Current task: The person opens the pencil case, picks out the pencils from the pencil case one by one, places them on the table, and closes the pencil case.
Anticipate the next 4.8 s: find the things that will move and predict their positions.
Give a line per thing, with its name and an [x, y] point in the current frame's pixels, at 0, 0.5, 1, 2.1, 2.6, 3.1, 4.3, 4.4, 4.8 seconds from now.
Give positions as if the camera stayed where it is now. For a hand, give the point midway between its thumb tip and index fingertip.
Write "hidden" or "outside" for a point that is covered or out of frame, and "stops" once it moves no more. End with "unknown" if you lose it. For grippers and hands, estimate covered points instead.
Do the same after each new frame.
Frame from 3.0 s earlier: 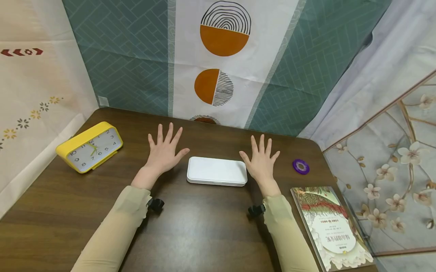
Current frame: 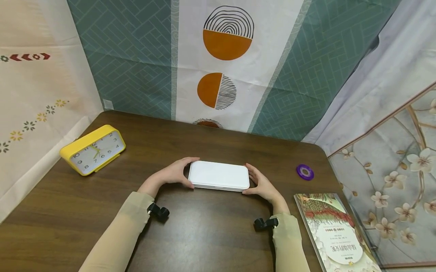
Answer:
white pencil case: [219, 176] [219, 176] [220, 175] [220, 174] [221, 169] [221, 165] stops
left hand: [195, 173] [195, 172] [194, 170] [195, 161] [198, 145] [200, 137] [197, 141] stops

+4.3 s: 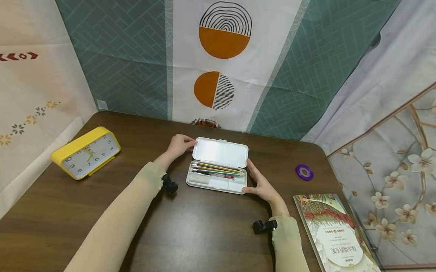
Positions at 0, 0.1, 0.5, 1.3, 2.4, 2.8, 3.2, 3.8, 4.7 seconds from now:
left hand: [194, 142] [194, 142] [194, 141] [203, 146] [204, 170] [204, 171] [205, 172] [205, 171] [202, 165]

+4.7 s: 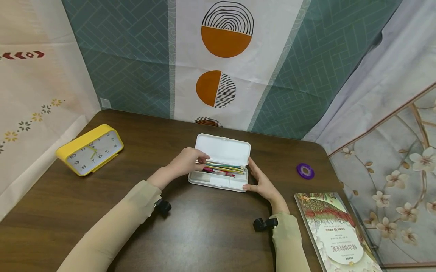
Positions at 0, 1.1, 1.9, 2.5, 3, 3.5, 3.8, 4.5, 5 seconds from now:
teal pencil: [221, 165] [181, 143] [179, 152] [179, 157] [178, 162] stops
left hand: [204, 163] [167, 149] [167, 157] [169, 161] [170, 163] [172, 163] [175, 161] [204, 159] [204, 164]

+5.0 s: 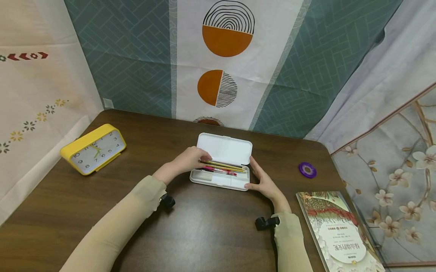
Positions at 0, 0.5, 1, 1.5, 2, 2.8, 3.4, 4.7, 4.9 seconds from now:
yellow pencil: [221, 166] [221, 166] [221, 166] [222, 166] [222, 166] [222, 167] [206, 146] [176, 145] [179, 147]
left hand: [206, 163] [205, 166] [206, 166] [207, 165] [207, 166] [205, 165] [185, 146] [160, 151] [162, 154]

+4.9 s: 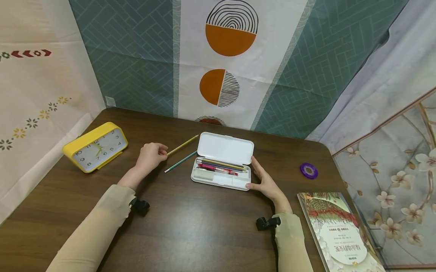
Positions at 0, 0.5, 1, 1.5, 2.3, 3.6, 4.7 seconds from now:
left hand: [164, 152] [168, 155] [170, 157] [170, 158] [189, 152] [208, 160] [210, 161]

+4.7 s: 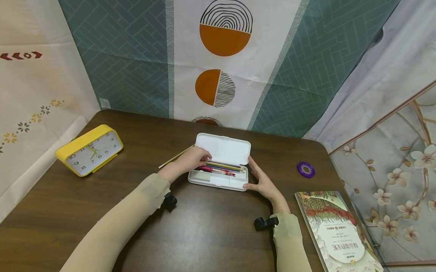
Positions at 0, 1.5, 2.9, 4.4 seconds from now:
yellow pencil: [220, 165] [218, 163] [186, 133] [180, 148]
left hand: [207, 161] [201, 160] [168, 139] [168, 150]

